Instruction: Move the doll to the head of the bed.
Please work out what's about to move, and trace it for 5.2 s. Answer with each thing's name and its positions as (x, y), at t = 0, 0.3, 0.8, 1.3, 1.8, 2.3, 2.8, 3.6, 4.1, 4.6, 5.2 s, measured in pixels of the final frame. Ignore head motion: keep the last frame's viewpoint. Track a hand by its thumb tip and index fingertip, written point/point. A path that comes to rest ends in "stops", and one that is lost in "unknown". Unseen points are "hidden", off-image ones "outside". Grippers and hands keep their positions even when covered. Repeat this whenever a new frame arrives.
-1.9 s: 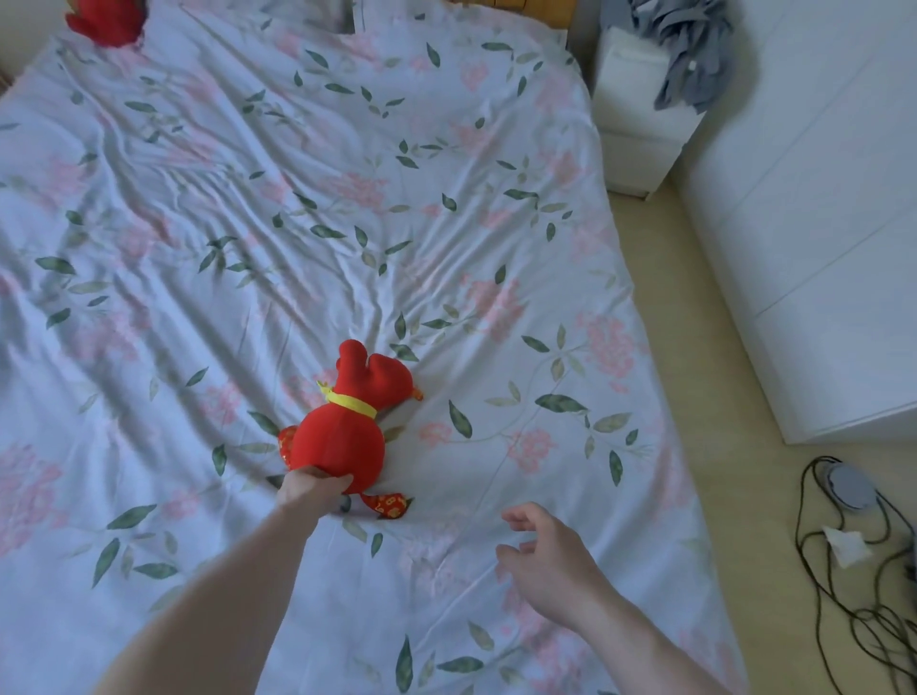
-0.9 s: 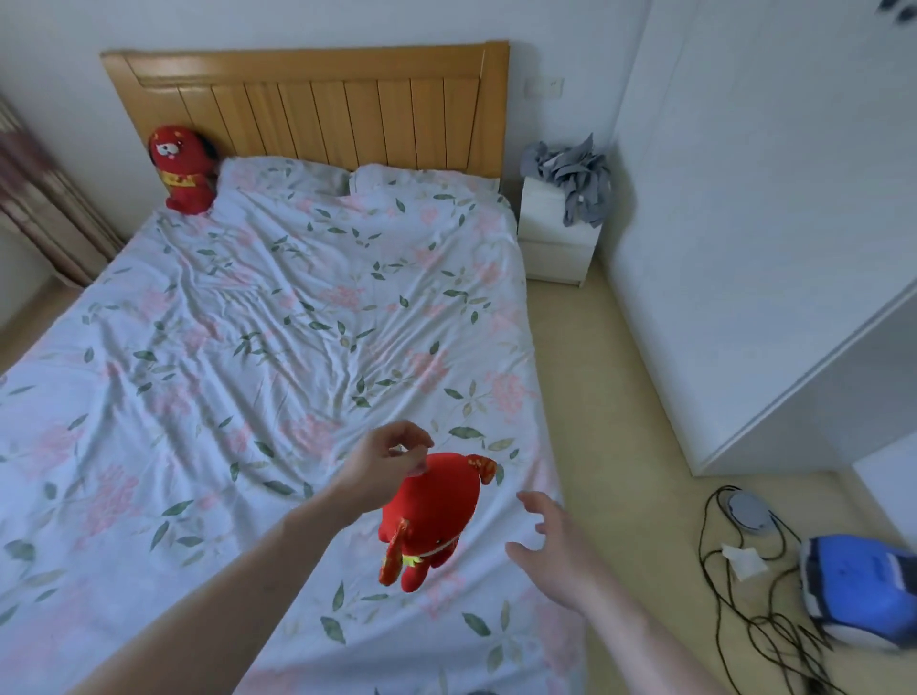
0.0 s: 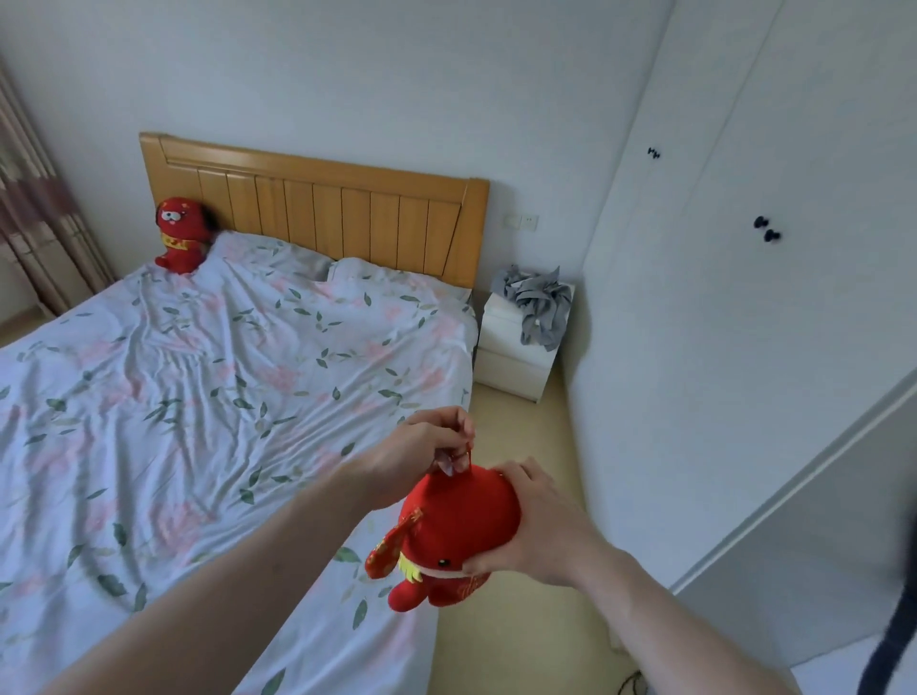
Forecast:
small red plush dog with patterned ears: (450, 535) (496, 448) (525, 364) (501, 294) (509, 259) (495, 240) (487, 241) (471, 269) (454, 273) stops
left hand: (455, 452)/(466, 447) (479, 367)/(495, 368) (457, 315)/(455, 314) (429, 281)/(428, 280) (465, 251)/(463, 252) (454, 245)/(453, 247) (453, 248)/(451, 251) (434, 281)/(434, 277) (441, 278)/(436, 277) stops
right hand: (463, 573)/(478, 478) (501, 452)/(520, 406) (530, 346)/(534, 321) (501, 274)/(508, 259) (509, 240)/(515, 237) (496, 223)/(502, 222) (486, 226)/(493, 224) (470, 258)/(474, 253) (454, 264)/(459, 259) (453, 260)/(457, 254) (457, 257)/(463, 250)

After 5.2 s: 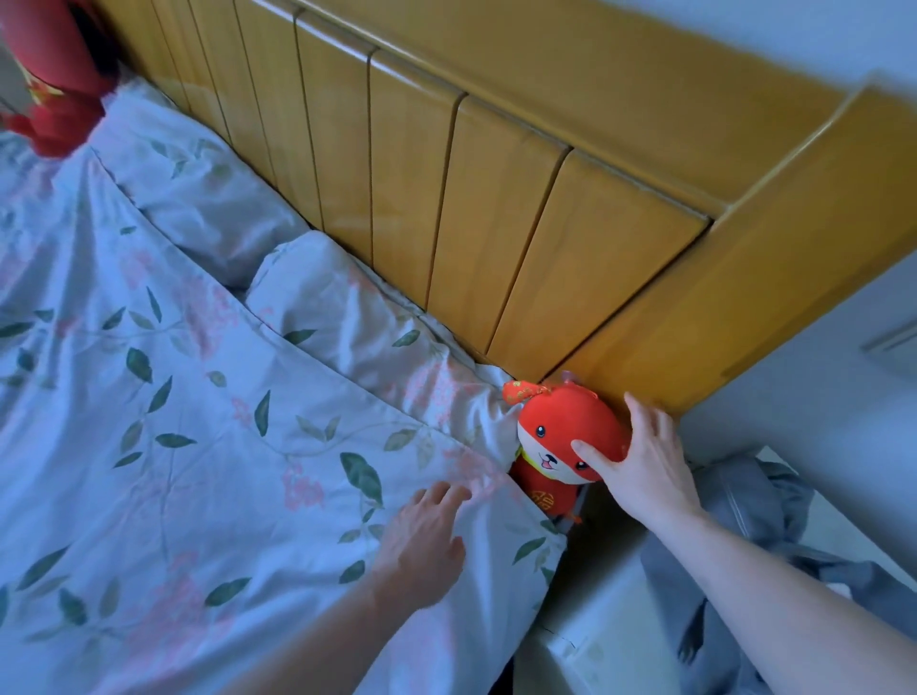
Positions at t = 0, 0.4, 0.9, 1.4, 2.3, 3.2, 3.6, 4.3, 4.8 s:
left hand: (456, 530)/(467, 490) outside/(277, 691) unknown
right hand: (576, 442)/(631, 398) (577, 683)/(610, 575) unknown

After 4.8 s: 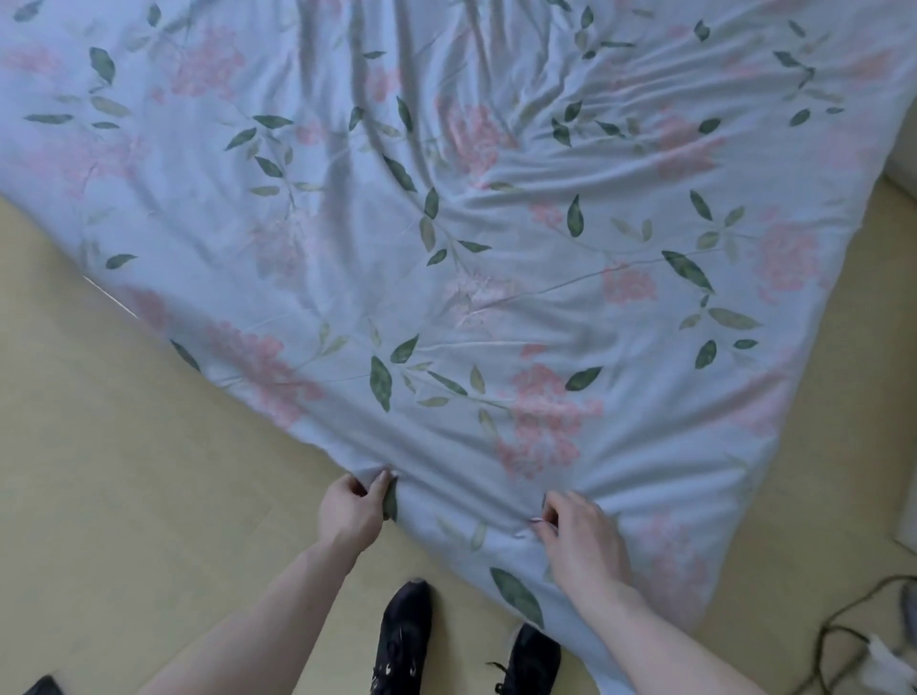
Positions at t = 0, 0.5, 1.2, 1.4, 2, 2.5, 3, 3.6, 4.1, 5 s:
floral duvet: (466, 236) (447, 215) (500, 267) (504, 274) (506, 283) (508, 220) (466, 165) (466, 165) (466, 165) (238, 63)
left hand: (385, 470)/(379, 495) (364, 538)/(352, 583) (394, 525)/(389, 531) (430, 535)/(424, 528) (404, 577)/(401, 590) (412, 526)/(407, 469) (271, 459)/(282, 426) outside (24, 143)/(11, 156) outside
right hand: (533, 515)/(550, 528) (527, 555)/(548, 574) (663, 667)/(669, 665) (657, 671)/(657, 684) outside (609, 637)/(609, 563) (569, 501)/(543, 449) (243, 289)/(271, 264) (171, 216)/(205, 211) (121, 245)/(99, 234)

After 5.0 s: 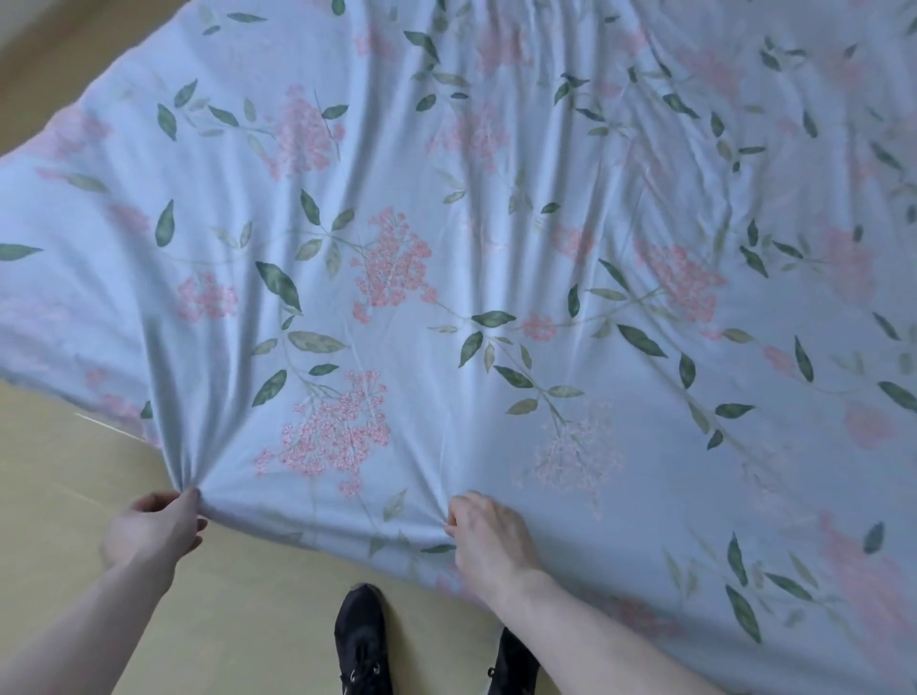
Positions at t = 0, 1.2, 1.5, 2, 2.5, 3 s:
floral duvet: (516, 287) (369, 249) (352, 250) (332, 241) (352, 242) (352, 242)
left hand: (192, 497)/(195, 508) (85, 426)/(89, 444) (28, 339)/(7, 353) (5, 358)/(20, 368) (150, 342)/(106, 303) (315, 358)/(297, 314)
right hand: (465, 526)/(456, 528) (310, 448)/(319, 446) (297, 412)/(309, 387) (260, 411)/(280, 385) (268, 430)/(302, 354) (441, 433)/(476, 382)

